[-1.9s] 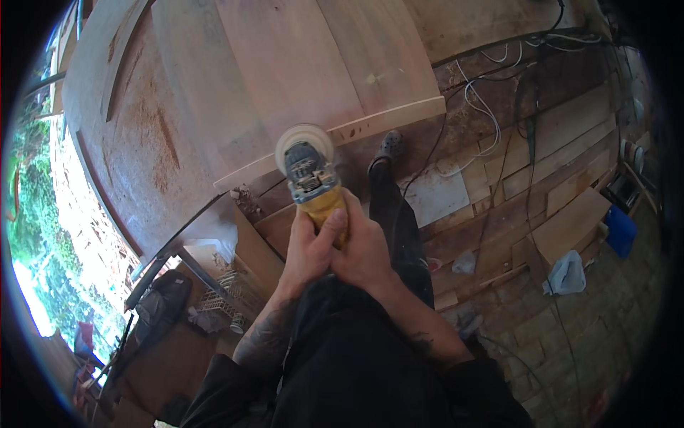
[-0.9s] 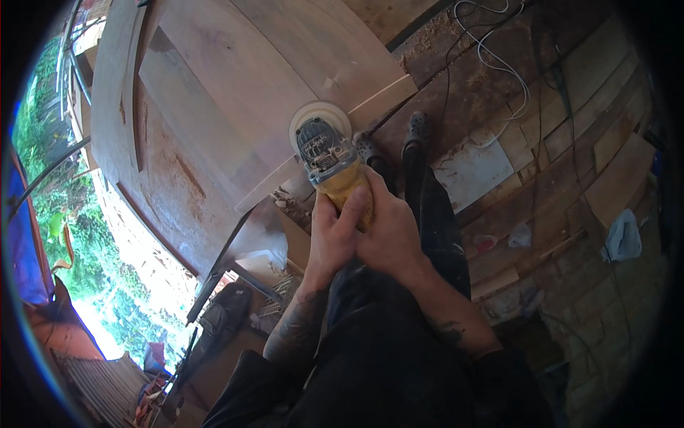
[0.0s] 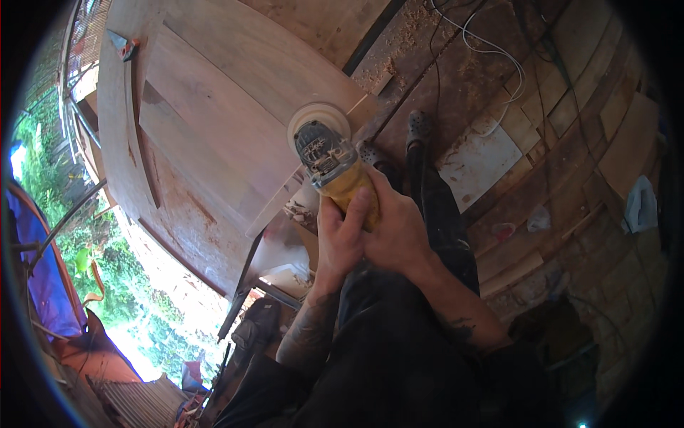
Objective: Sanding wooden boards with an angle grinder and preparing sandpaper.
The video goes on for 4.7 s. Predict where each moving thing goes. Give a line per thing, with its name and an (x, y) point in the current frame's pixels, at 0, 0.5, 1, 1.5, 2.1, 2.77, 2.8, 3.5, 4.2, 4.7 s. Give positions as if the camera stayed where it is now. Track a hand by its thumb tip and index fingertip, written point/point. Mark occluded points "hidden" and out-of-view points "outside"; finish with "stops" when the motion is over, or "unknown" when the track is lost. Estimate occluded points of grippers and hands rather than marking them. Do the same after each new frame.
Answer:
yellow angle grinder: (337, 171) (340, 169) (359, 159) (317, 198) (301, 221) (318, 207) (314, 209) (298, 221) (272, 249) (289, 224)
left hand: (359, 195)/(355, 177) (369, 183)/(364, 169) (382, 187)/(379, 168) (341, 216)/(342, 198) (315, 238)/(321, 221) (320, 227)/(321, 215) (315, 229)/(317, 217) (301, 237)/(307, 229) (274, 258)/(282, 246) (293, 242)/(295, 230)
right hand: (348, 219)/(364, 170) (360, 207)/(371, 163) (369, 208)/(385, 160) (339, 238)/(351, 190) (317, 258)/(321, 217) (341, 248)/(339, 213) (339, 249)/(336, 215) (317, 264)/(315, 230) (291, 278)/(288, 245) (305, 261)/(306, 226)

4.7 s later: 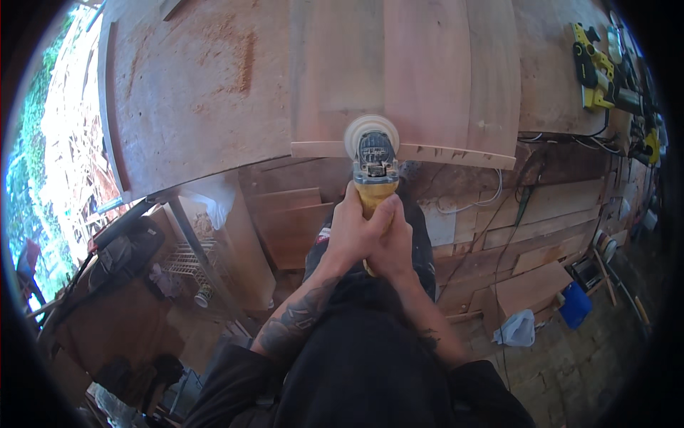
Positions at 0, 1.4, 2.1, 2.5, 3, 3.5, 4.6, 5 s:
yellow angle grinder: (376, 178) (388, 182) (344, 181) (363, 177) (375, 172) (401, 173) (416, 167) (410, 174)
left hand: (391, 201)/(373, 186) (404, 204)/(386, 191) (361, 201)/(353, 191) (384, 197)/(376, 185) (391, 191)/(381, 186) (406, 194)/(396, 185) (426, 184)/(413, 177) (426, 191)/(415, 183)
right hand: (358, 223)/(380, 189) (372, 229)/(394, 193) (341, 230)/(364, 194) (363, 227)/(384, 191) (368, 221)/(390, 191) (391, 222)/(409, 192) (411, 216)/(419, 194) (408, 225)/(418, 199)

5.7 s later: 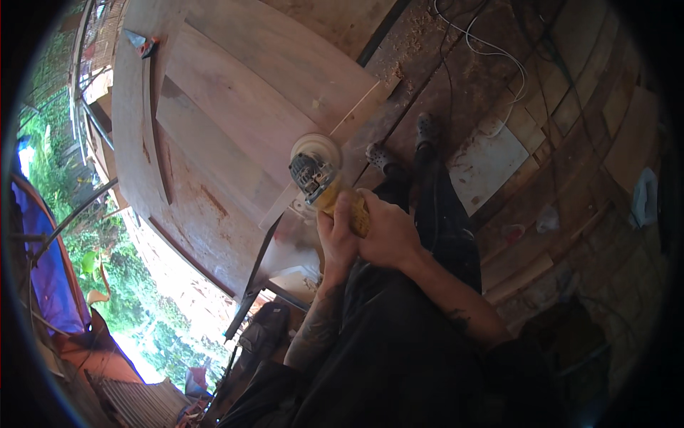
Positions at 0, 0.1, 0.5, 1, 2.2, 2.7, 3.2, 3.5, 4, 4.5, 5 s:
yellow angle grinder: (325, 190) (336, 176) (339, 161) (341, 168) (344, 197) (294, 233) (252, 260) (308, 198) (610, 247) (609, 264) (636, 119)
three-plank wooden panel: (256, 105) (256, 105) (256, 105) (256, 105) (256, 105) (256, 105) (256, 105) (256, 105) (245, 101) (240, 106) (238, 110)
left hand: (341, 194)/(348, 185) (349, 188)/(355, 180) (350, 177)/(356, 172) (366, 173)/(365, 164) (356, 207)/(351, 201) (300, 240)/(303, 233) (260, 269)/(261, 258) (299, 241)/(276, 225) (309, 188)/(307, 173) (264, 210)/(266, 201) (233, 201)/(237, 201)
right hand: (352, 229)/(361, 193) (356, 223)/(368, 194) (362, 210)/(373, 177) (368, 209)/(381, 183) (353, 239)/(360, 204) (312, 264)/(311, 234) (274, 287)/(260, 257) (323, 234)/(308, 189) (597, 250)/(609, 225) (605, 265)/(608, 246) (622, 131)/(628, 93)

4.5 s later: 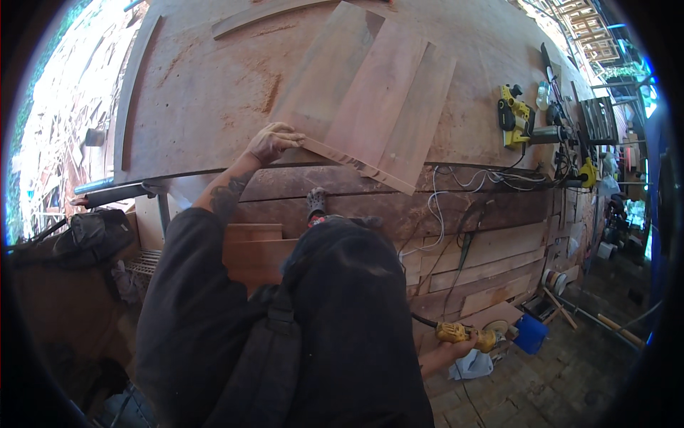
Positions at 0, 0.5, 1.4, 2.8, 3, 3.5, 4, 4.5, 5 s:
yellow angle grinder: (473, 336) (520, 266) (542, 157) (559, 209) (557, 220) (547, 233) (542, 206) (540, 196) (537, 208)
three-plank wooden panel: (371, 94) (356, 89) (371, 77) (419, 4) outside outside outside (419, 15) outside
left hand: (285, 146)/(300, 145) (275, 113)/(275, 117) (349, 151)/(321, 162) unknown
right hand: (472, 334)/(473, 328) (512, 266)/(521, 259) (537, 173)/(539, 150) (552, 218)/(561, 202) (549, 228)/(558, 214) (540, 238)/(549, 225) (534, 213)/(544, 197) (532, 204)/(542, 189) (530, 215)/(539, 203)

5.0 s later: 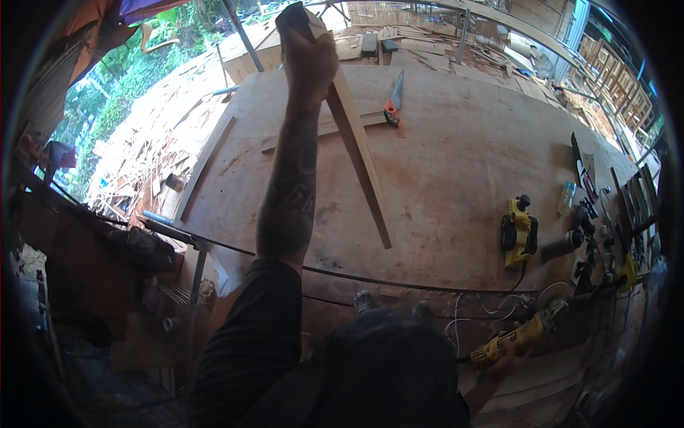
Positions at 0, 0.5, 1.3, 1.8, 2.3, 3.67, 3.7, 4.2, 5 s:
yellow angle grinder: (520, 336) (516, 324) (510, 313) (506, 302) (507, 288) (517, 294) (513, 295) (442, 258) (464, 239)
three-plank wooden panel: (351, 123) (333, 128) (314, 139) (295, 167) (314, 220) (352, 217) (351, 212) stops
left hand: (322, 35)/(301, 11) (291, 45)/(267, 28) (243, 95)/(217, 81) (189, 179)/(197, 157) (237, 292)/(241, 282) (320, 292)/(299, 294) (317, 292)/(291, 293) (420, 288)/(443, 274) (458, 260)/(449, 247)
right hand: (507, 344)/(528, 329) (500, 332)/(524, 319) (495, 325)/(519, 303) (488, 318)/(510, 294) (492, 305)/(507, 280) (508, 307)/(518, 285) (506, 307)/(516, 286) (433, 294)/(436, 256) (391, 422)/(389, 424)

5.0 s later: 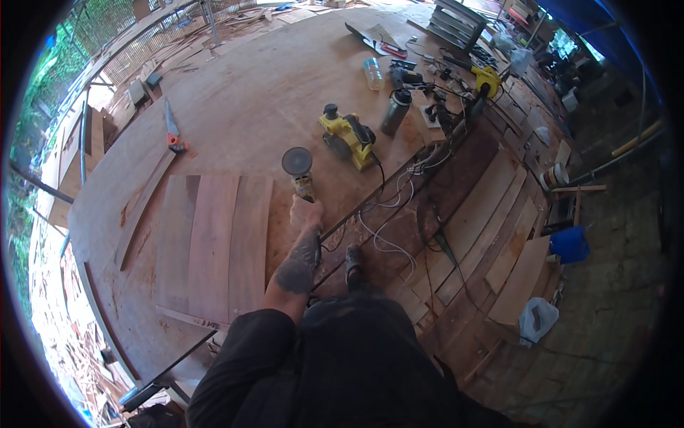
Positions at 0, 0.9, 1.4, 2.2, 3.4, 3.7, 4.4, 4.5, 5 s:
sandpaper sheet with round cutout: (372, 37) (372, 37) (372, 37) (372, 37) (372, 36) (381, 7) (348, 292) (355, 306) (340, 326)
left hand: (315, 204)/(300, 201) (318, 205)/(297, 203) (315, 205)/(294, 201) (319, 235)/(298, 243) (418, 272)/(411, 280) (383, 261)/(380, 264) (346, 345)/(323, 332) (346, 352)/(319, 345) (342, 383)/(307, 377)
right hand: (418, 346)/(419, 347) (426, 116)/(422, 112) (445, 105)/(443, 103) (412, 60)/(414, 58) (401, 23)/(401, 28) outside (434, 236)/(422, 249) (436, 248)/(425, 263) (324, 240)/(302, 233)

